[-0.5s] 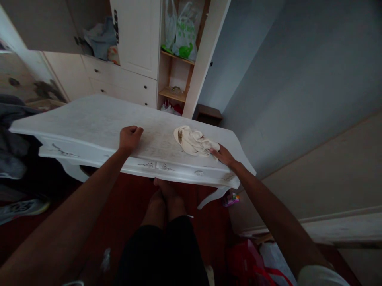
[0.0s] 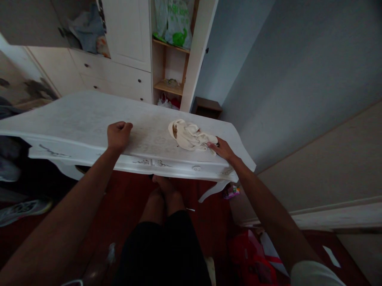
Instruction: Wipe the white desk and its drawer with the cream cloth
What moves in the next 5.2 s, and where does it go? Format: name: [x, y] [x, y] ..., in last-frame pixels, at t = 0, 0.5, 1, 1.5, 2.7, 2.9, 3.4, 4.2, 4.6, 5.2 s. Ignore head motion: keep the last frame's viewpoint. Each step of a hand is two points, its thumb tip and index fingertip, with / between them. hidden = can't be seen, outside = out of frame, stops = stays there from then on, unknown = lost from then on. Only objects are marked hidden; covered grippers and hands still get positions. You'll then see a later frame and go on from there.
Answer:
cream cloth: [191, 136] [191, 136] [191, 136] [191, 136] [192, 138] [193, 137] [183, 139] [195, 190] [213, 185] [207, 182]
white desk drawer: [194, 168] [194, 168] [194, 168] [196, 171] hidden hidden hidden [190, 208] stops
left hand: [131, 126]/[126, 133] [138, 153]/[135, 165] [192, 167]/[198, 173] [198, 168]/[201, 174] unknown
right hand: [208, 143]/[208, 140] [208, 143]/[207, 140] [207, 143]/[207, 140] [207, 142]/[207, 140] [214, 143]/[207, 141] [210, 127]/[202, 124] [174, 143]/[172, 118] [193, 194]/[185, 178] [210, 194]/[219, 172] unknown

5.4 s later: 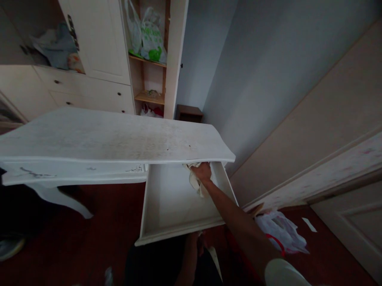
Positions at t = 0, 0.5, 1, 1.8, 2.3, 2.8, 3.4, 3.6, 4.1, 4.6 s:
cream cloth: [196, 178] [161, 182] [156, 217] [211, 212] [210, 189] [206, 176] [167, 179] [161, 185] [157, 222] [173, 221]
left hand: [209, 222]/[209, 239] [205, 223]/[207, 242] [198, 229]/[205, 245] [199, 231]/[204, 245] [199, 230]/[203, 246] [198, 228]/[203, 247] [201, 225]/[205, 240] [197, 228]/[204, 239] [197, 228]/[203, 239] [198, 230]/[202, 242]
right hand: [191, 166]/[198, 162] [153, 178]/[158, 163] [156, 220]/[153, 209] [216, 208]/[204, 205] [213, 186]/[205, 181] [204, 172]/[201, 165] [169, 180]/[164, 171] [154, 183]/[153, 176] [159, 222]/[153, 218] [176, 224]/[169, 218]

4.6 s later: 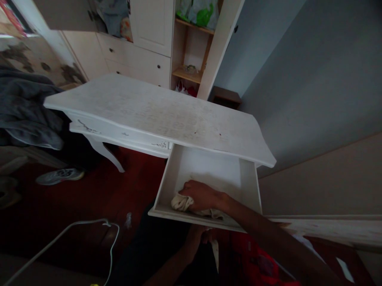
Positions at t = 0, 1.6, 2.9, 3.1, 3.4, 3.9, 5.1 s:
cream cloth: [185, 203] [226, 225] [221, 131] [223, 126] [224, 127] [232, 131] [232, 131]
white desk drawer: [209, 184] [209, 184] [209, 184] [209, 184] [209, 184] [208, 188] [211, 163]
right hand: [188, 208]/[182, 200] [233, 236]/[227, 218] [227, 128]/[228, 116] [225, 132]/[228, 119] [222, 132]/[229, 118] [268, 130]/[256, 127] [251, 133]/[246, 128]

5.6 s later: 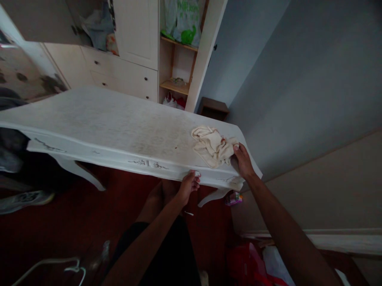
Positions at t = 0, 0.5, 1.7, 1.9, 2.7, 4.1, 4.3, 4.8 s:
cream cloth: [213, 146] hidden [152, 184] [172, 189] [190, 182] [214, 195] [231, 196] [213, 130]
left hand: [195, 169]/[200, 177] [133, 137]/[132, 148] [124, 127]/[124, 130] [123, 127]/[123, 129] [125, 127]/[124, 131] [125, 127]/[126, 130] [126, 128]/[127, 131] [127, 129]/[127, 134]

